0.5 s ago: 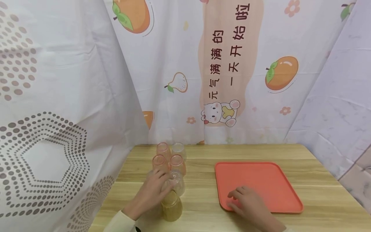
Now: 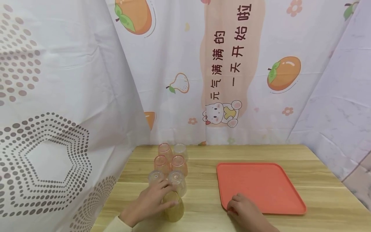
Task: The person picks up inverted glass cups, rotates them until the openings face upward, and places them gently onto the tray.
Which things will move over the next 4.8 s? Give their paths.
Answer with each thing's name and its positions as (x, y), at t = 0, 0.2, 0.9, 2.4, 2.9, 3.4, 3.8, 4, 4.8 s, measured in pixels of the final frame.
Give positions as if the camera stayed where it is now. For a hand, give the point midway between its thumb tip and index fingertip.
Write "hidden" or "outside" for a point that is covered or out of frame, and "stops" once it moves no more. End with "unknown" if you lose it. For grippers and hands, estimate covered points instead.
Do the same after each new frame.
amber glass cup: (173, 207) (174, 207) (174, 207) (183, 203) (190, 199) (195, 196) (198, 194) (200, 194) (206, 194)
left hand: (176, 199) (176, 201) (176, 201) (183, 199) (188, 195) (191, 193) (194, 193) (195, 192) (200, 192)
right hand: (228, 216) (228, 217) (228, 215) (228, 217) (228, 216) (228, 217) (228, 218) (227, 217) (220, 201)

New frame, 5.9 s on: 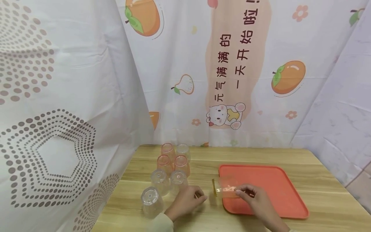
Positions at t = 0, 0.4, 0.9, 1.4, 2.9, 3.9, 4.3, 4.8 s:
amber glass cup: (225, 188) (233, 182) (241, 178) (252, 176) (275, 169) (278, 168) stops
left hand: (205, 201) (214, 204) (220, 206) (222, 209) stops
right hand: (235, 194) (241, 188) (250, 184) (260, 182) (284, 177) (286, 175) stops

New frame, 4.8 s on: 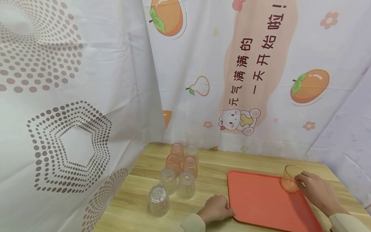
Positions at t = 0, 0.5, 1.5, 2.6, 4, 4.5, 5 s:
left hand: (230, 218) (230, 218) (230, 218) (230, 218) (188, 193) (172, 193) (164, 194)
right hand: (298, 186) (298, 185) (270, 207) (237, 225) stops

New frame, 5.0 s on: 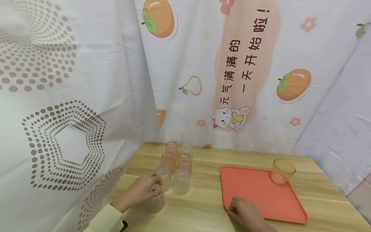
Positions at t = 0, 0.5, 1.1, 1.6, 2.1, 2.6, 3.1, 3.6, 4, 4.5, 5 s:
clear faceted glass cup: (155, 200) (155, 198) (155, 198) (157, 198) (163, 198) (169, 197) (176, 197) (184, 198) (191, 197) (197, 196) (204, 197)
left hand: (159, 190) (157, 193) (157, 194) (158, 193) (162, 191) (168, 191) (174, 192) (183, 192) (189, 193) (195, 193) (200, 193)
right hand: (228, 218) (228, 218) (229, 218) (229, 219) (229, 218) (229, 218) (229, 218) (230, 218) (230, 217) (225, 212) (225, 208)

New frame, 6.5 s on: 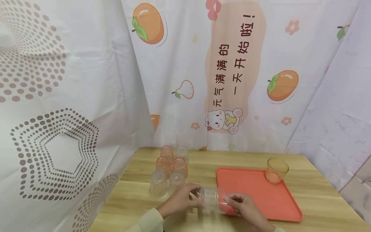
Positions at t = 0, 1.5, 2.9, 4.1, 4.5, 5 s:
clear faceted glass cup: (214, 200) (230, 192) (244, 187) (272, 186) (279, 188) (283, 190)
left hand: (203, 199) (211, 211) (217, 213) stops
right hand: (224, 202) (239, 195) (252, 190) (280, 190) (286, 191) (288, 194)

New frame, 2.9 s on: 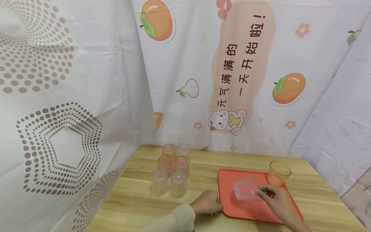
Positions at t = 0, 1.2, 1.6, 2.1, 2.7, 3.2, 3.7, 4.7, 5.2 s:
clear faceted glass cup: (248, 189) (276, 189) (283, 191) (287, 193) stops
left hand: (219, 214) (218, 214) (218, 214) (217, 213) (217, 214) (217, 214) (217, 214) (212, 203) (204, 194)
right hand: (255, 192) (283, 193) (290, 195) (291, 198) (289, 198) (284, 195) (268, 203) (241, 218) (233, 221)

